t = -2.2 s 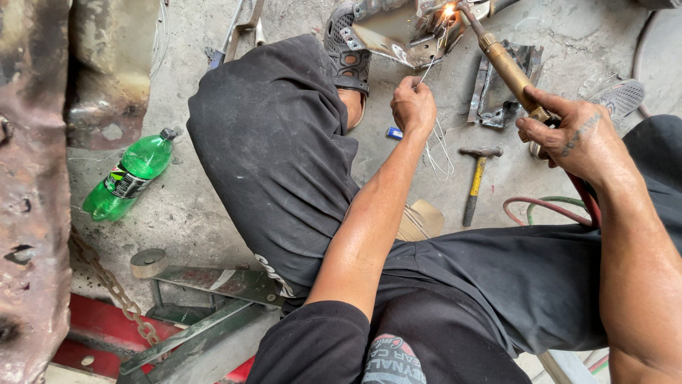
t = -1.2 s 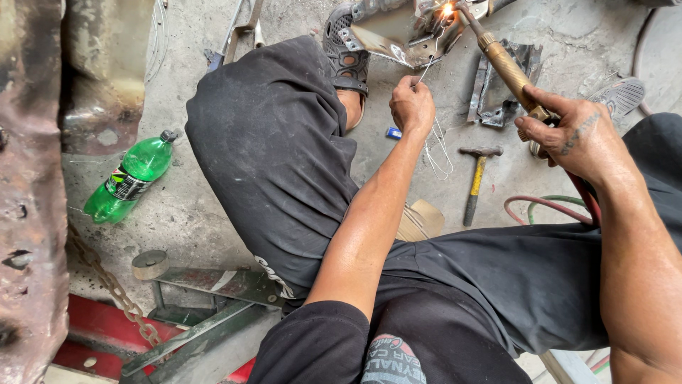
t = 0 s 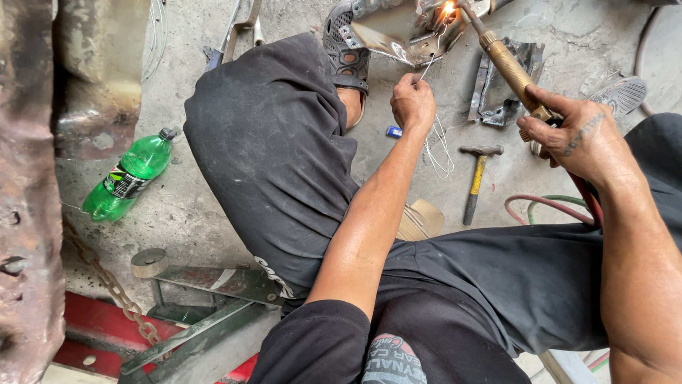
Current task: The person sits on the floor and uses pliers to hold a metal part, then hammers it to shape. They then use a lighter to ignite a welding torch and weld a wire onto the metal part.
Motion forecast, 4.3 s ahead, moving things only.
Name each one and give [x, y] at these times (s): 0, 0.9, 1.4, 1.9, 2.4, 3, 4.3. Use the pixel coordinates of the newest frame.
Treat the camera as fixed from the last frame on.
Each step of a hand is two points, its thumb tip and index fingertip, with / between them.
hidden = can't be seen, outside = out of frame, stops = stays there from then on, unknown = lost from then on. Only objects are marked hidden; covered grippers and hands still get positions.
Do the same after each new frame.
brass welding torch: [510, 69] [507, 68] [509, 69] [508, 70] [507, 71] [503, 80] [496, 85]
bent silver filler wire: [422, 75] [420, 78] [421, 78] [421, 80] [420, 79] [416, 86] [413, 94]
left hand: [421, 82]/[422, 78] [418, 85]/[420, 81] [419, 85]/[421, 81] [419, 86]/[421, 83] [419, 87]/[420, 83] [414, 92]/[415, 91] [412, 100]/[413, 102]
right hand: [518, 124]/[528, 91] [515, 124]/[526, 90] [516, 125]/[528, 91] [515, 127]/[526, 93] [514, 126]/[525, 91] [512, 131]/[522, 102] [503, 133]/[508, 102]

